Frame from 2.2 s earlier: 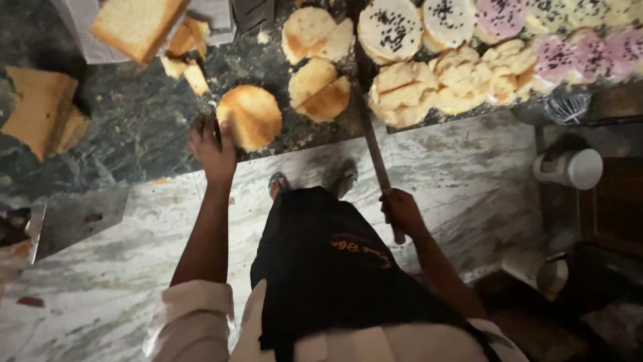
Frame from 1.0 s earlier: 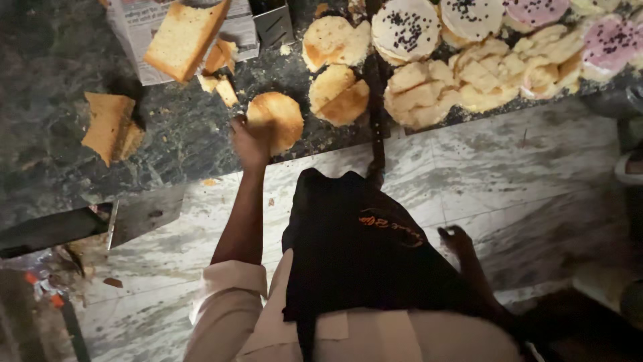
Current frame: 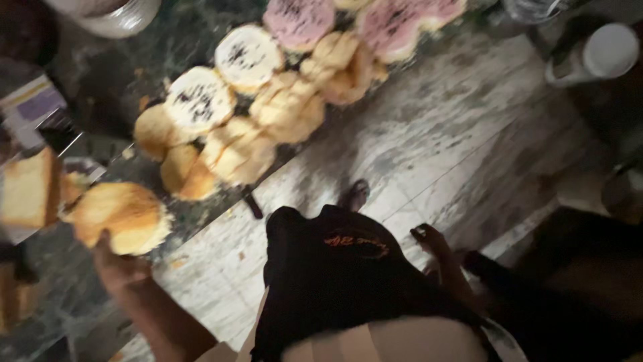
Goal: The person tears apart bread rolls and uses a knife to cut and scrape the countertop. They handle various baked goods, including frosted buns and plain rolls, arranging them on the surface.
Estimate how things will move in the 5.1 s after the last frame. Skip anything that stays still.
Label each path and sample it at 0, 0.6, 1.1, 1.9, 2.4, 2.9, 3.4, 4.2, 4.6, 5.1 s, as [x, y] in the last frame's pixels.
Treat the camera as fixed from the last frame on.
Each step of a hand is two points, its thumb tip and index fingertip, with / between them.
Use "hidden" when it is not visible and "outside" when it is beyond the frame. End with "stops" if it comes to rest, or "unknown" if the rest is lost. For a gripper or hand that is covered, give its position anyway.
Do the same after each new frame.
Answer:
golden round cake slice: [121, 217] [293, 93] [299, 109] [365, 54] [378, 65] [376, 56] [435, 16] stops
split golden cake round: [188, 173] [188, 173] [188, 173] [188, 173] [188, 173] [188, 173] [188, 173] [188, 173] [188, 173] [202, 255]
left hand: [105, 231]/[106, 216] [276, 95]/[253, 70] [287, 115]/[274, 83] [344, 59]/[321, 34] [355, 81]/[335, 66] [364, 88]/[343, 64] [361, 88]/[342, 63] [352, 120]/[313, 105] [227, 234]/[211, 245] [261, 218]/[210, 209]
right hand: [405, 223]/[413, 221] [379, 139]/[380, 130] [427, 154]/[429, 150] [417, 51]/[403, 25] [391, 47]/[377, 23] [371, 75]/[356, 54] [371, 74]/[356, 50] [392, 84]/[370, 66] [464, 42]/[469, 16] [457, 52]/[457, 37]

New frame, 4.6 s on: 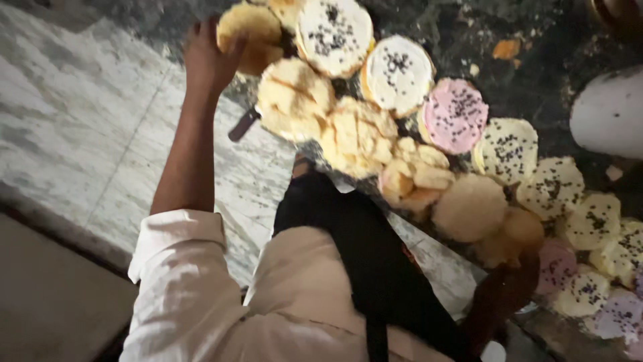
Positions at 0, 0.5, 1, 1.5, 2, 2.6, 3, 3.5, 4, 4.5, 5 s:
split golden cake round: [250, 36] [255, 31] [260, 25] [248, 15] [243, 23] [267, 12] [276, 15] [268, 11] outside [512, 232] [485, 245]
left hand: [241, 36]/[217, 12] [272, 79]/[268, 4] [269, 70]/[274, 8] [271, 55]/outside [248, 19]/[216, 1] [277, 11]/outside outside/[243, 1] outside outside [507, 222]/[525, 199] [494, 246]/[509, 220]
right hand: [510, 260]/[525, 253] [494, 253]/[507, 249] [484, 249]/[497, 244] [486, 250]/[503, 241] [492, 249]/[506, 242] [488, 238]/[496, 234] [493, 240]/[497, 238] [487, 245]/[486, 251] [460, 243]/[472, 241] [476, 263]/[504, 249] [479, 261]/[495, 253]

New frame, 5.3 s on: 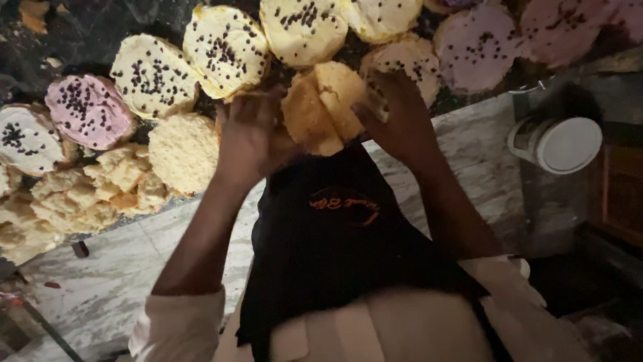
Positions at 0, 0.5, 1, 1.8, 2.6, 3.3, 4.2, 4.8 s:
split golden cake round: [325, 107] [315, 111] [363, 91] [383, 83] [379, 72] [379, 78] [373, 88] [356, 93]
left hand: [304, 145]/[276, 91] [310, 145]/[280, 105] [319, 97]/[306, 64] [363, 41]/[382, 34] [351, 56]/[358, 35] [346, 68]/[355, 41] [344, 84]/[359, 59] [323, 141]/[324, 102]
right hand: [356, 107]/[374, 72] [340, 107]/[356, 73] [418, 98]/[434, 75] [397, 114]/[410, 106] [365, 98]/[370, 82] [397, 116]/[425, 78] [381, 100]/[399, 52] [339, 110]/[351, 70]

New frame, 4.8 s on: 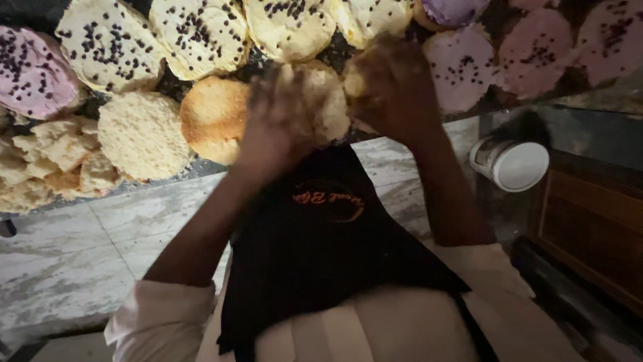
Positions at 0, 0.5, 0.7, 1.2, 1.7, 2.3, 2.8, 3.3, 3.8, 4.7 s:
half cake slice with browned edge: hidden hidden hidden hidden hidden outside [6, 40] [49, 80] [56, 82] [33, 104]
left hand: [323, 133]/[329, 92] [343, 139]/[342, 87] [301, 140]/[283, 99] [155, 170]/[127, 166] [79, 196]/[57, 197] outside [43, 74]/[8, 11] [67, 99]/[21, 58] [71, 95]/[26, 54] [2, 112]/outside
right hand: [344, 102]/[360, 61] [379, 89]/[376, 63] [388, 90]/[394, 72] [253, 123]/[254, 113] [300, 101]/[318, 89] [274, 113]/[282, 106] [271, 141]/[275, 129] [242, 156]/[247, 152] [253, 171]/[258, 164] [60, 153]/[76, 100]

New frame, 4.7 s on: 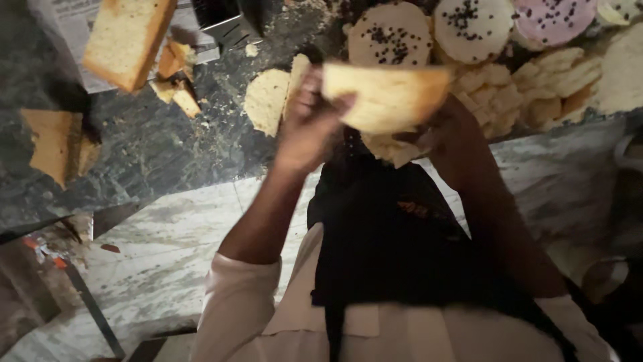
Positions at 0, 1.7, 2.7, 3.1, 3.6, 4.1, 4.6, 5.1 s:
half cake slice with browned edge: [387, 98] [638, 249] outside outside outside outside stops
half cake slice: hidden [379, 16] outside outside outside outside outside hidden
left hand: [351, 104]/[342, 78] outside outside outside outside outside outside [565, 210]/[543, 203]
right hand: [421, 141]/[413, 97] outside/[642, 247] outside outside outside outside outside outside

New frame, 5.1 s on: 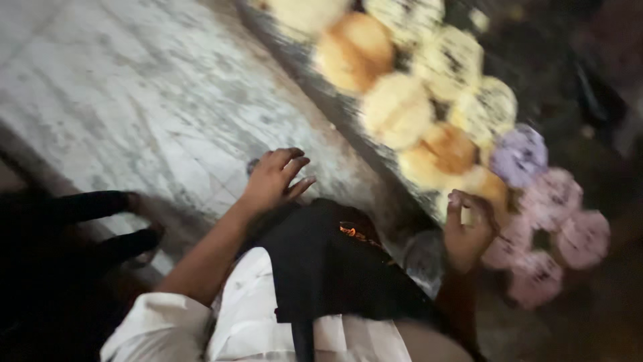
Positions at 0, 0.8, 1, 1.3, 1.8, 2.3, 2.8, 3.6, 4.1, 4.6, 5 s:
long knife with dark handle: hidden outside outside outside outside outside outside outside outside outside [216, 42]
left hand: [310, 181]/[305, 162] [110, 176]/[99, 168] [90, 120]/[80, 108] [83, 12]/outside outside outside outside outside outside outside outside
right hand: [453, 196]/[456, 193] [194, 84]/[196, 82] [155, 36]/[157, 35] [132, 2]/outside outside outside outside [202, 46]/[217, 47] [173, 55]/[189, 54] [185, 90]/[211, 93] [196, 98]/[209, 109]

